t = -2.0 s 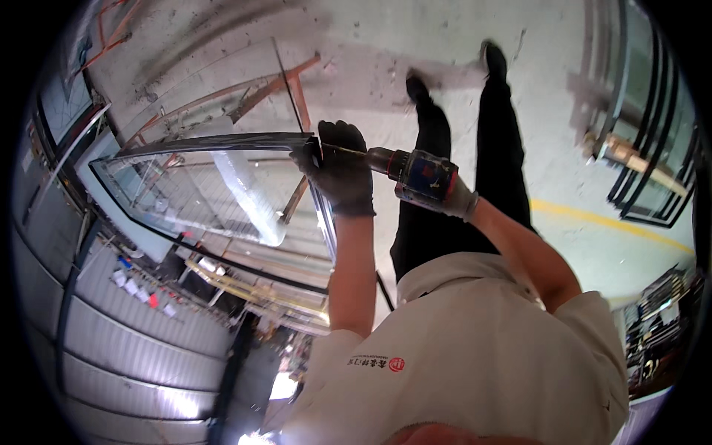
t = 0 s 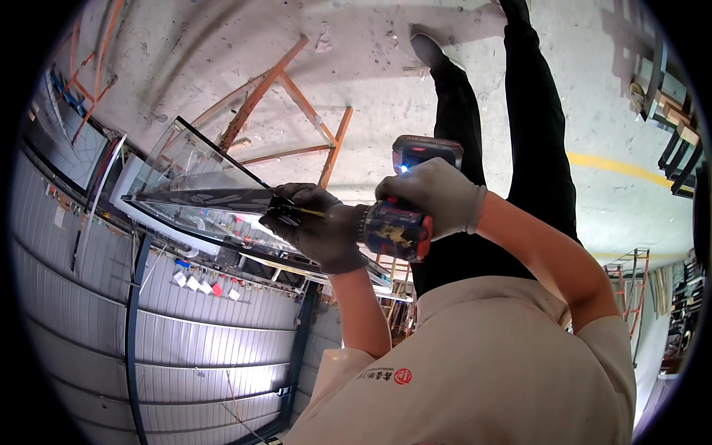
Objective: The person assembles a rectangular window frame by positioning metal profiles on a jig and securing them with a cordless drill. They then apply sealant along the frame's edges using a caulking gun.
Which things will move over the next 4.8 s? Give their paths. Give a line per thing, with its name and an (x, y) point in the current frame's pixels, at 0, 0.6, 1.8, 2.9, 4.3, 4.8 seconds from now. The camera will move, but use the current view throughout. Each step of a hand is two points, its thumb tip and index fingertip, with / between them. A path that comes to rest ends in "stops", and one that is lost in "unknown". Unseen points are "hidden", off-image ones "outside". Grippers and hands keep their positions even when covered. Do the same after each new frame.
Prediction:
cordless drill: (400, 222) (407, 226) (399, 231) (397, 230) (454, 294) (369, 344)
long black metal profile: (202, 199) (207, 200) (207, 200) (209, 199) (187, 192) (187, 192)
left hand: (267, 217)/(276, 193) (298, 228)/(309, 198) (276, 226)/(287, 198) (283, 233)/(300, 202) (342, 235)/(342, 231) (303, 309)/(293, 304)
right hand: (402, 226)/(389, 198) (405, 238)/(393, 205) (404, 233)/(390, 205) (400, 239)/(387, 208) (456, 307)/(435, 278) (378, 357)/(349, 352)

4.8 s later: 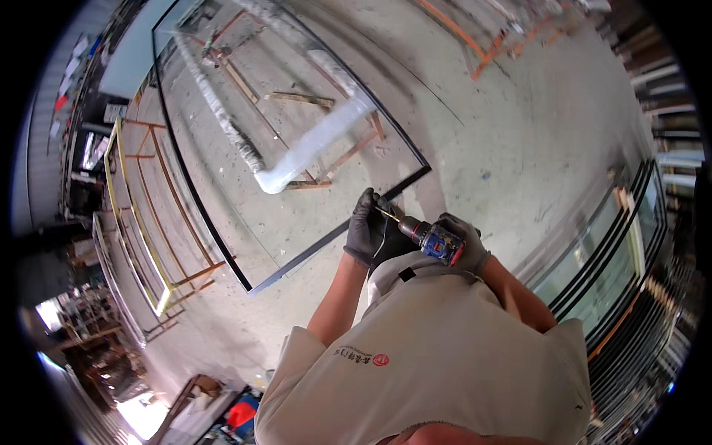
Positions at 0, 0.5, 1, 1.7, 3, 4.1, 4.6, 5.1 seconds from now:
cordless drill: (439, 240) (371, 224) (356, 219) (328, 140) (337, 132) stops
black three-sided metal frame: (180, 161) (180, 161) (180, 161) (180, 161) (178, 167) (195, 192) (175, 162) (175, 162)
long black metal profile: (350, 76) (350, 76) (350, 76) (350, 76) (364, 61) (373, 59) (347, 40) (347, 40)
left hand: (366, 200)/(372, 191) (327, 201)/(327, 189) (338, 186)/(319, 168) (339, 242)/(328, 235) (334, 239)/(332, 231) (350, 236)/(338, 222) (376, 212)/(376, 205) (517, 133)/(515, 129)
right hand: (433, 253)/(437, 233) (380, 233)/(379, 213) (371, 234)/(366, 206) (328, 146)/(326, 142) (444, 147)/(451, 146) (451, 147)/(457, 147) (506, 201)/(508, 213) (561, 157)/(561, 160)

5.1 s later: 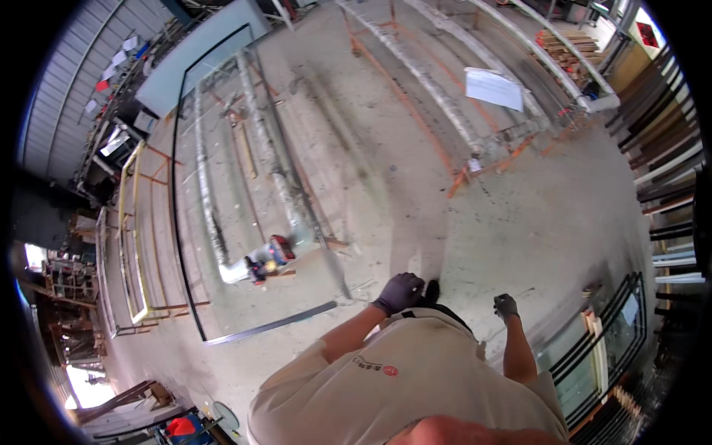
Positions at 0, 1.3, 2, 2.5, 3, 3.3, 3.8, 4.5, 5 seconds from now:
long black metal profile: (295, 167) (295, 167) (295, 167) (295, 167) (295, 167) (295, 167) (255, 56) stops
left hand: (420, 290)/(420, 285) (314, 118)/(316, 119) (282, 51)/(284, 53) (263, 27)/(263, 28) (255, 24)/(251, 25) (253, 25)/(248, 28) (258, 31)/(259, 33) stops
right hand: (494, 299)/(495, 301) (448, 101)/(449, 106) (339, 36)/(343, 38) (324, 19)/(324, 22) (278, 9)/(280, 10) (264, 20)/(266, 21) (255, 35)/(258, 36) stops

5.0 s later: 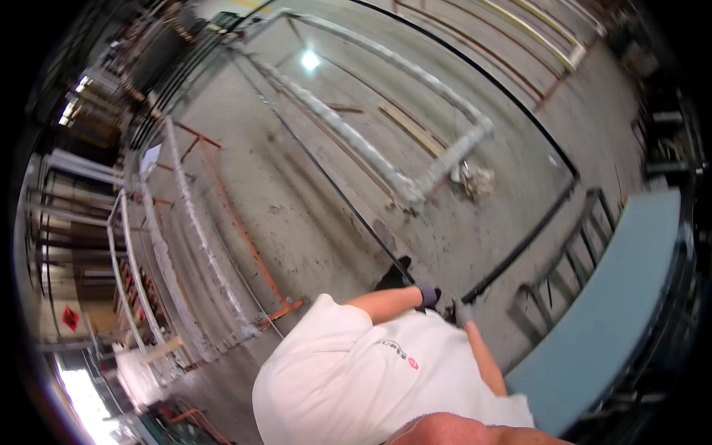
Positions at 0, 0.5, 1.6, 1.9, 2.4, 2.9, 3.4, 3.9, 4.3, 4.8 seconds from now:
black three-sided metal frame: (478, 69) (478, 69) (478, 69) (478, 69) (478, 69) (478, 69) (478, 69) (526, 27) (499, 18) (487, 32)
long black metal profile: (317, 165) (324, 181) (326, 146) (329, 156) (343, 158) (331, 142) stops
left hand: (428, 301)/(427, 301) (423, 303)/(418, 303) (449, 268)/(450, 267) (443, 268)/(441, 269) (477, 276)/(468, 262) (471, 274)/(461, 263) (468, 278)/(457, 273) (465, 283)/(460, 283) (458, 286)/(452, 288) (499, 225)/(493, 236)
right hand: (453, 295)/(451, 302) (449, 300)/(448, 309) (451, 298)/(453, 309) (446, 297)/(448, 301) (436, 296)/(439, 289) (520, 330)/(519, 331) (565, 265)/(564, 267) (555, 138)/(557, 127) (527, 131)/(522, 117) (534, 126)/(530, 117)

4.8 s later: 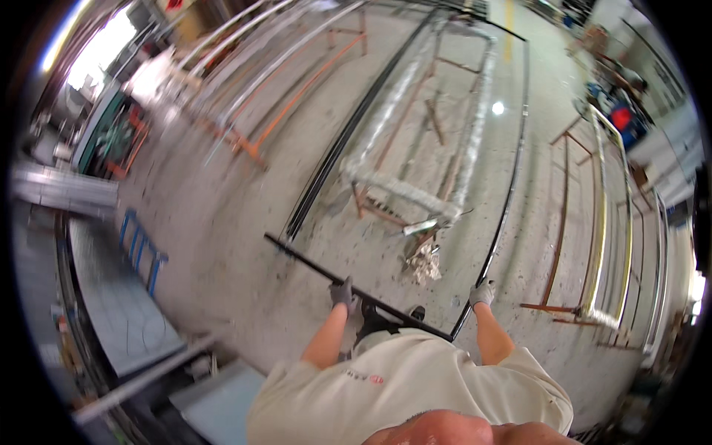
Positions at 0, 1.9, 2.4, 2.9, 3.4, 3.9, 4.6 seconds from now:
black three-sided metal frame: (515, 167) (496, 149) (491, 153) (485, 148) (485, 149) (488, 154) (502, 139)
left hand: (352, 277)/(344, 280) (314, 275)/(312, 276) (306, 277)/(305, 278) (301, 279)/(299, 280) (312, 278)/(310, 279) (389, 315)/(381, 318) (505, 362)/(509, 350)
right hand: (474, 288)/(484, 282) (462, 259)/(460, 267) (456, 259)/(454, 267) (450, 256)/(448, 264) (450, 260)/(452, 262) (457, 282)/(465, 276) (459, 313)/(460, 305)

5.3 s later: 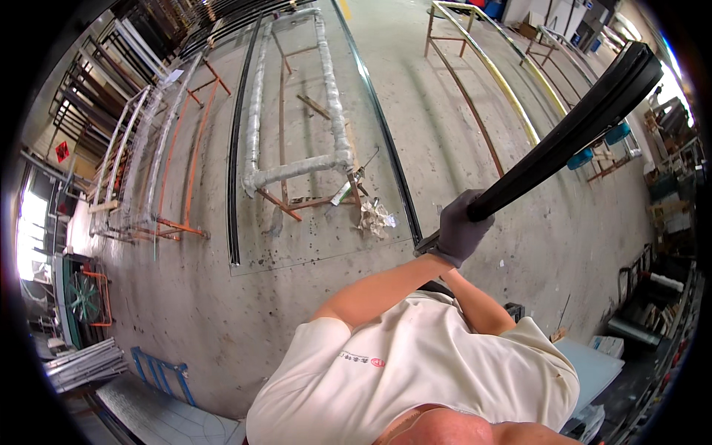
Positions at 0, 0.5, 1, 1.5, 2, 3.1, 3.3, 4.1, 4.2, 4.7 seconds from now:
black three-sided metal frame: (382, 122) (388, 94) (408, 89) (419, 119) (428, 110) (355, 94) (355, 94) (345, 40) (343, 42) (339, 24)
left hand: (489, 216)/(486, 197) (461, 194)/(453, 183) (439, 201)/(431, 190) (440, 203)/(428, 181) (432, 218)/(406, 191) (429, 239)/(417, 245) (422, 176)/(416, 177) (366, 83)/(355, 84) (369, 86)/(357, 86) (353, 47)/(344, 47)
right hand: (422, 250)/(425, 238) (404, 241)/(410, 230) (404, 246)/(410, 232) (405, 249)/(411, 231) (461, 267)/(464, 265) (506, 167)/(507, 168) (499, 168)/(500, 171) (471, 101)/(475, 104) (461, 86)/(465, 88) (394, 20)/(395, 22)

